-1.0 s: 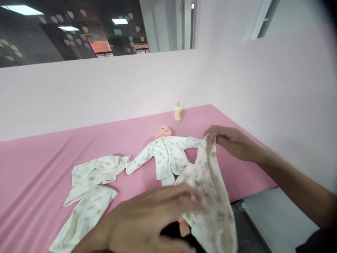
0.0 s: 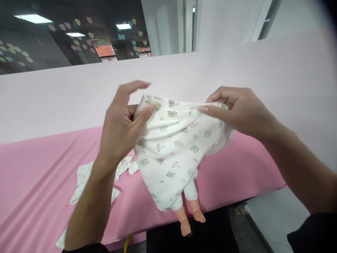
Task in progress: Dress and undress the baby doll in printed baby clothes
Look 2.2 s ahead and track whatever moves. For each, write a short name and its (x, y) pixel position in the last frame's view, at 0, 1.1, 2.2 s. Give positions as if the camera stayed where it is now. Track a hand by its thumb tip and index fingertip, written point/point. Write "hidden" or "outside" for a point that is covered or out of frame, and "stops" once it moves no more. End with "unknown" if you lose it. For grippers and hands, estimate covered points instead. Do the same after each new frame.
white baby pants with green print: (176, 146) (186, 135) (193, 129)
left hand: (158, 106)/(149, 92) (143, 114)/(144, 109) (162, 114)/(163, 116)
right hand: (203, 109)/(207, 110) (210, 101)/(216, 105) (233, 84)/(231, 81)

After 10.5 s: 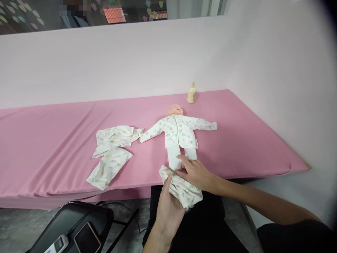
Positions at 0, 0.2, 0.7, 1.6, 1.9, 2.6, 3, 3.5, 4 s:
white baby pants with green print: (182, 189) (177, 186) (173, 183) (173, 174) (171, 170) (171, 170) (172, 166) (168, 159) (168, 162)
baby doll: (180, 136) (179, 136) (180, 135) (178, 135) (179, 134) (178, 135) (176, 134) (177, 127) (175, 131)
left hand: (173, 173)/(180, 165) (169, 174)/(176, 166) (172, 177)/(178, 169) (179, 180)/(177, 177) (174, 179)/(171, 174) (163, 175)/(155, 171) (153, 170)/(146, 167) (160, 183)/(156, 175) (157, 144)/(152, 148)
right hand: (176, 171)/(176, 162) (176, 175)/(176, 175) (177, 205)/(172, 192) (183, 175)/(181, 172) (181, 168)/(180, 168) (180, 175)/(187, 169) (182, 150)/(184, 153) (156, 128)/(161, 132) (175, 154)/(174, 151)

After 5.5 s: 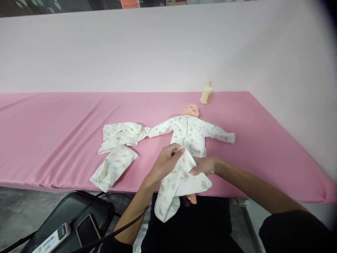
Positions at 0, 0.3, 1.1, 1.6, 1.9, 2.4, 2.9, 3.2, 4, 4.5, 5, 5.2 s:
white baby pants with green print: (178, 182) (175, 183) (173, 162) (175, 163) (177, 166) (181, 171) (179, 169) (181, 166) (182, 171) stops
left hand: (184, 149)/(182, 157) (186, 144)/(187, 151) (143, 179)/(139, 170) (154, 168)/(157, 165) (159, 167)/(165, 164) (172, 174)/(177, 177) (166, 171)/(173, 175) (170, 170)/(178, 173) (179, 187)/(183, 183) (174, 180)/(177, 184) (178, 181)/(180, 176) (177, 180)/(175, 173)
right hand: (188, 173)/(180, 180) (178, 188)/(177, 186) (176, 158)/(169, 158) (180, 164)/(173, 166) (177, 168)/(174, 177) (190, 164)/(196, 172) (193, 168)/(200, 174) (195, 165)/(194, 169) (194, 171)/(193, 172) (194, 180)/(190, 178) (194, 187)/(181, 168) (195, 180)/(185, 160)

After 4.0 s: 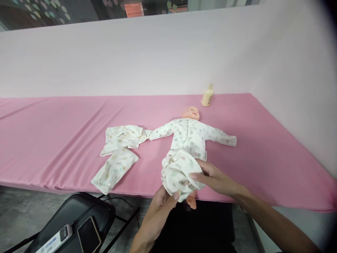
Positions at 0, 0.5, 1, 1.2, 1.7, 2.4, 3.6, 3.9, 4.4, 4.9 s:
white baby pants with green print: (181, 174) (179, 174) (179, 176) (180, 177) (182, 179) (177, 177) (174, 188) (178, 193) (179, 194) (179, 183)
left hand: (178, 191)/(182, 188) (172, 184)/(176, 188) (176, 185)/(179, 180) (175, 184)/(174, 176) (184, 188)/(185, 184) (184, 183)/(184, 168) (177, 194)/(169, 180) (185, 201)/(178, 185) (186, 204)/(181, 187) (196, 196)/(186, 177)
right hand: (192, 175)/(192, 176) (192, 185)/(189, 182) (192, 191)/(180, 172) (193, 184)/(185, 164) (198, 173)/(187, 152) (195, 207)/(186, 177) (202, 183)/(194, 180) (201, 177)/(198, 169) (195, 181)/(197, 168) (196, 190)/(200, 168)

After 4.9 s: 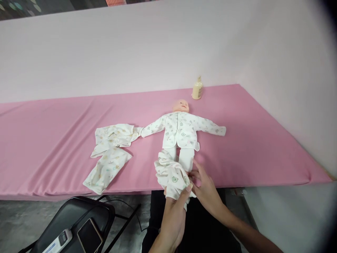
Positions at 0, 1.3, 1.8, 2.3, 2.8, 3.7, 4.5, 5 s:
white baby pants with green print: (172, 176) (173, 173) (174, 172) (178, 167) stops
white baby shirt with green print: (180, 129) (180, 129) (180, 129) (180, 129) (180, 129) (178, 127) (182, 123) (182, 123)
left hand: (187, 185)/(178, 169) (193, 188)/(188, 179) (187, 186)/(185, 188) (189, 189)/(182, 182) (187, 193)/(184, 185) (163, 143)/(165, 143) (162, 123)/(165, 121) (170, 122)/(167, 111)
right hand: (187, 180)/(191, 159) (187, 178)/(187, 172) (192, 185)/(188, 165) (197, 163)/(194, 155) (197, 152)/(199, 157) (195, 148)/(194, 144) (200, 131)/(204, 137) (192, 127)/(195, 114)

